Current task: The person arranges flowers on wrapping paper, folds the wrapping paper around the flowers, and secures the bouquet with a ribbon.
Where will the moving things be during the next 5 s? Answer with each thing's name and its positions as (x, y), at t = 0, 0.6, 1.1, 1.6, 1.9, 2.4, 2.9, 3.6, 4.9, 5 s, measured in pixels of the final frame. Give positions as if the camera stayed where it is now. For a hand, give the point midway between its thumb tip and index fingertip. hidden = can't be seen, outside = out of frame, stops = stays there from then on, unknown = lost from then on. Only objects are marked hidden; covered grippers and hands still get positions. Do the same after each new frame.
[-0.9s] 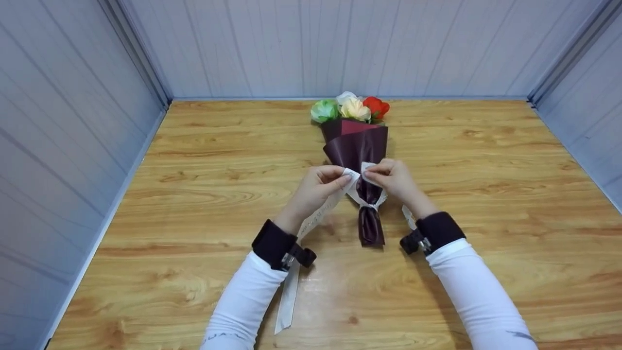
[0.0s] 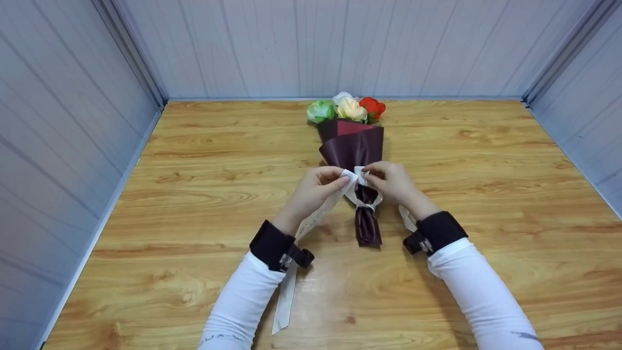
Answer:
left hand: (347, 178) (344, 179) (349, 172) (372, 181) (366, 191) (336, 153) (277, 119) (310, 137) (417, 264) unknown
right hand: (360, 172) (343, 180) (360, 173) (364, 176) (367, 178) (376, 174) (382, 173) (379, 173) (371, 178) (372, 178)

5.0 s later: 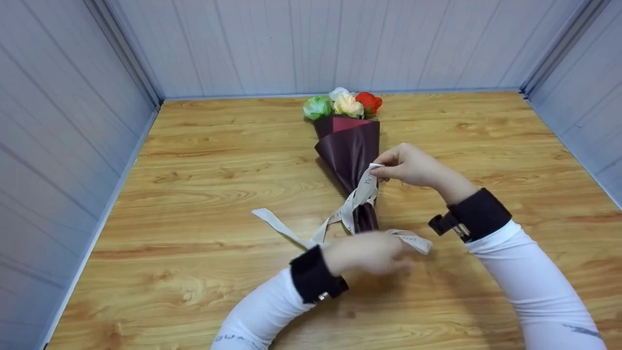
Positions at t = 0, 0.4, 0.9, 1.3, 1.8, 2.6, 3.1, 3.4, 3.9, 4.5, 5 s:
right hand: (368, 173) (367, 174) (366, 167) (356, 217) (364, 219) (376, 175) (378, 179) (378, 174) (392, 177) (406, 165) (408, 177)

